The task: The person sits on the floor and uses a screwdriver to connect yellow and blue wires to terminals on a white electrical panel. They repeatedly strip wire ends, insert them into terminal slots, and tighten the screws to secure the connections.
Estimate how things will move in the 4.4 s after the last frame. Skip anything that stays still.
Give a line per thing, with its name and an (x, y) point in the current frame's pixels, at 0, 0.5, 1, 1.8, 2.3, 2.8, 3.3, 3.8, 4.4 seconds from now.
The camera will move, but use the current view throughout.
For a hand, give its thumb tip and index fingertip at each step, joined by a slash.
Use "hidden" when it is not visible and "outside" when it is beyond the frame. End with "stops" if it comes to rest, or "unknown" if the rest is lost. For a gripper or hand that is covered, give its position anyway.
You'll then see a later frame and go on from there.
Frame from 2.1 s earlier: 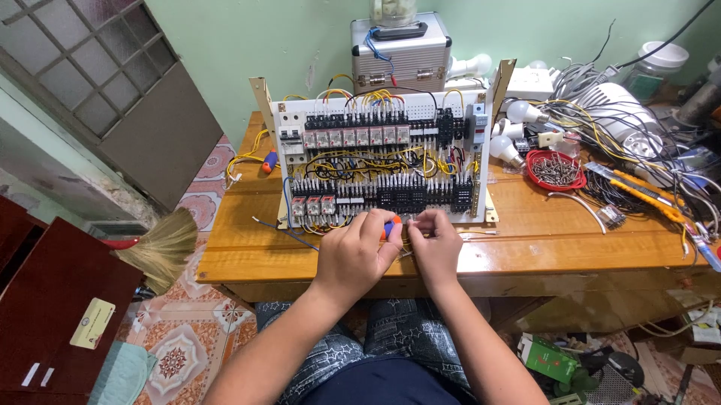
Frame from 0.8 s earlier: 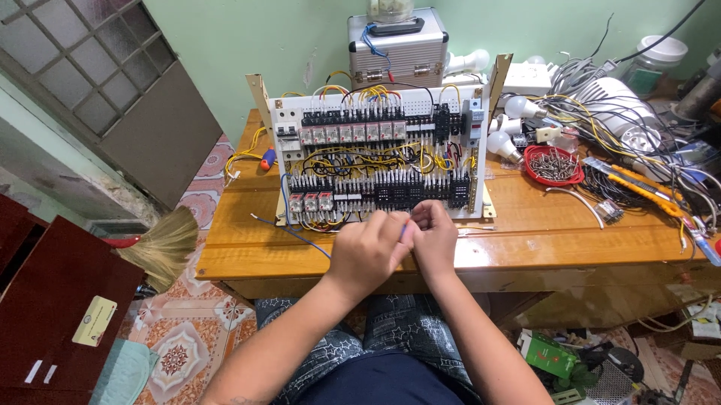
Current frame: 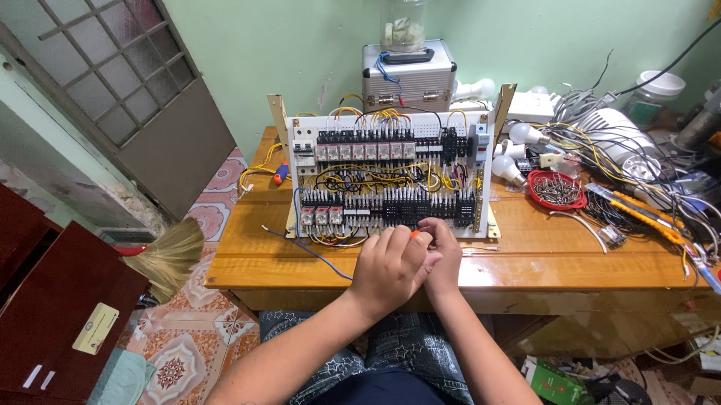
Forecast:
orange and blue screwdriver: (415, 235) (415, 239) (415, 238) (415, 238) (420, 249) (421, 253) (428, 259) (329, 243) (275, 254)
left hand: (436, 256)/(428, 237) (431, 257)/(439, 238) (441, 269)/(438, 243) (424, 272)/(436, 249) (423, 270)/(440, 246) (426, 268)/(445, 256) (432, 268)/(446, 272) (321, 242)/(295, 230) (249, 233)/(257, 222)
right hand: (411, 242)/(420, 226) (422, 240)/(421, 231) (420, 236)/(423, 233) (428, 237)/(423, 232) (429, 235)/(425, 231) (425, 238)/(425, 233) (420, 242)/(428, 231) (409, 238)/(418, 234) (450, 229)/(454, 227)

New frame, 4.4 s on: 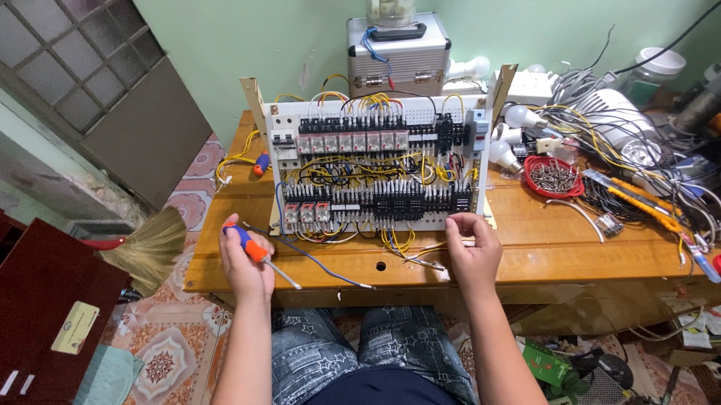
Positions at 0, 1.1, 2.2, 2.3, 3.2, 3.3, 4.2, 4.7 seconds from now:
orange and blue screwdriver: (258, 252) (272, 254) (278, 257) (279, 257) (266, 259) (272, 259) (374, 243) (385, 247)
short yellow wire with white ends: (470, 242) (496, 263) (530, 195) (537, 189) (510, 216) stops
short yellow wire with white ends: (424, 258) (424, 258) (424, 258) (424, 258) (424, 258) (383, 246) (395, 231) (402, 232)
left hand: (228, 230)/(236, 218) (249, 231)/(245, 216) (259, 234)/(252, 218) (261, 235)/(254, 218) (242, 236)/(241, 219) (248, 237)/(245, 220) (393, 249)/(371, 243) (403, 256)/(394, 251)
right hand: (445, 221)/(449, 219) (447, 251)/(443, 245) (531, 197)/(526, 181) (539, 190)/(537, 172) (405, 235)/(405, 231) (377, 246)/(377, 237) (391, 231)/(394, 227) (395, 232)/(396, 228)

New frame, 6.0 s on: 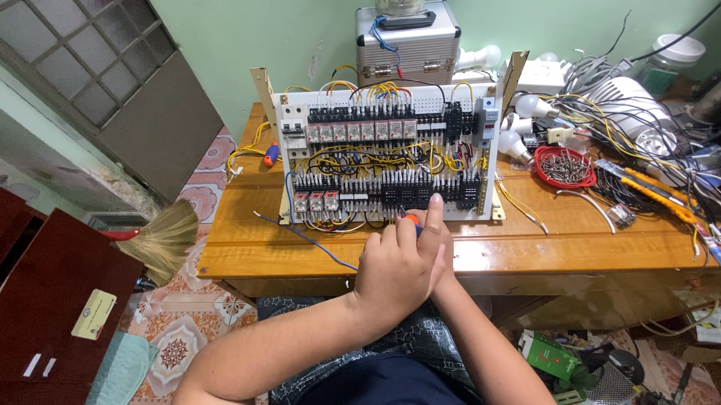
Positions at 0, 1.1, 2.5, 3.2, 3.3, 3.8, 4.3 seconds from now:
orange and blue screwdriver: (413, 220) (419, 233) (383, 229) (389, 232) (385, 232) (402, 231) (402, 232)
short yellow wire with white ends: hidden (519, 173) (528, 208) stops
left hand: (438, 243)/(439, 199) (437, 244)/(455, 218) (394, 242)/(391, 223) (396, 253)/(397, 228) (393, 249)/(392, 225) (413, 264)/(427, 238) (433, 248)/(418, 247)
right hand: (399, 225)/(408, 221) (516, 172)/(516, 176) (509, 317)/(512, 273) (393, 227)/(399, 221) (391, 223)/(397, 220) (396, 229)/(400, 223) (395, 228)/(399, 227)

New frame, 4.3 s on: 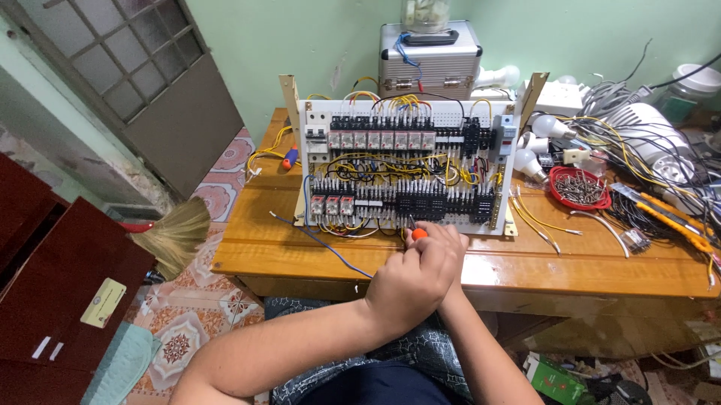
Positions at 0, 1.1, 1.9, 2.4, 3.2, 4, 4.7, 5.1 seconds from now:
orange and blue screwdriver: (419, 235) (416, 235) (419, 239) (382, 235) (380, 233) (418, 234) stops
short yellow wire with white ends: hidden hidden (425, 241) (444, 241) (519, 207) (533, 219) stops
left hand: (449, 253)/(434, 251) (428, 260)/(423, 235) (420, 244)/(428, 209) (382, 251)/(374, 233) (379, 244)/(367, 229) (425, 267)/(438, 239) (422, 247)/(422, 246) (430, 241)/(407, 234)
right hand: (409, 234)/(413, 234) (413, 238)/(416, 230) (409, 238)/(414, 234) (435, 245)/(435, 243) (497, 209)/(505, 207) (409, 230)/(410, 232) stops

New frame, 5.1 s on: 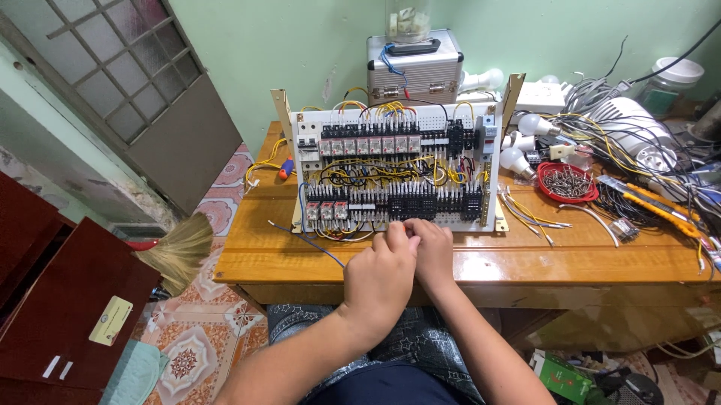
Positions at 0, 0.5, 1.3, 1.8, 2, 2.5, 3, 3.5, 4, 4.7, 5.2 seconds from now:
orange and blue screwdriver: (404, 233) (403, 234) (402, 228) (393, 236) (373, 226) (386, 236) (407, 238) (435, 229) (426, 238) (424, 241) (427, 235)
yellow jumper wire with white ends: hidden hidden hidden hidden (401, 236) (421, 235) (426, 240) hidden hidden hidden hidden
left hand: (419, 239)/(396, 234) (430, 253)/(415, 226) (421, 249)/(414, 212) (402, 249)/(389, 238) (377, 235)/(368, 228) (391, 245)/(384, 239) (413, 248)/(408, 240) (447, 239)/(446, 229) (445, 264)/(448, 234) (447, 258)/(442, 230) (442, 257)/(446, 217)
right hand: (404, 234)/(402, 233) (401, 231)/(402, 233) (404, 231)/(404, 239) (397, 242)/(401, 239) (401, 249)/(403, 250) (419, 231)/(424, 226) (422, 241)/(427, 237) (418, 244)/(424, 236) (422, 243)/(426, 237) (422, 243)/(422, 247) (424, 246)/(421, 246)

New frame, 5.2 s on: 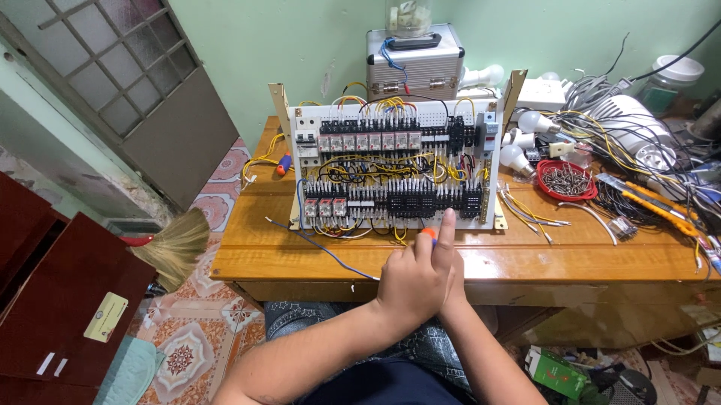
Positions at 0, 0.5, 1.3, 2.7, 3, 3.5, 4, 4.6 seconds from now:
orange and blue screwdriver: (429, 234) (429, 233) (423, 227) (368, 269) (330, 251) (316, 247) (321, 247) (377, 245)
yellow jumper wire with white ends: hidden hidden hidden (432, 235) (434, 235) (426, 255) (418, 256) (418, 256)
looped yellow wire: (399, 236) (399, 236) (399, 236) (399, 236) (399, 236) (399, 236) (397, 254) (403, 243)
left hand: (445, 256)/(449, 216) (455, 254)/(449, 216) (444, 251)/(443, 209) (366, 274)/(354, 266) (302, 249)/(304, 246) (284, 245)/(290, 240) (288, 245)/(294, 242) (379, 263)/(369, 248)
right hand: (425, 245)/(422, 244) (422, 239)/(418, 227) (417, 241)/(421, 226) (434, 241)/(437, 225) (449, 236)/(442, 225) (434, 244)/(438, 245) (395, 291)/(401, 291) (409, 238)/(405, 232)

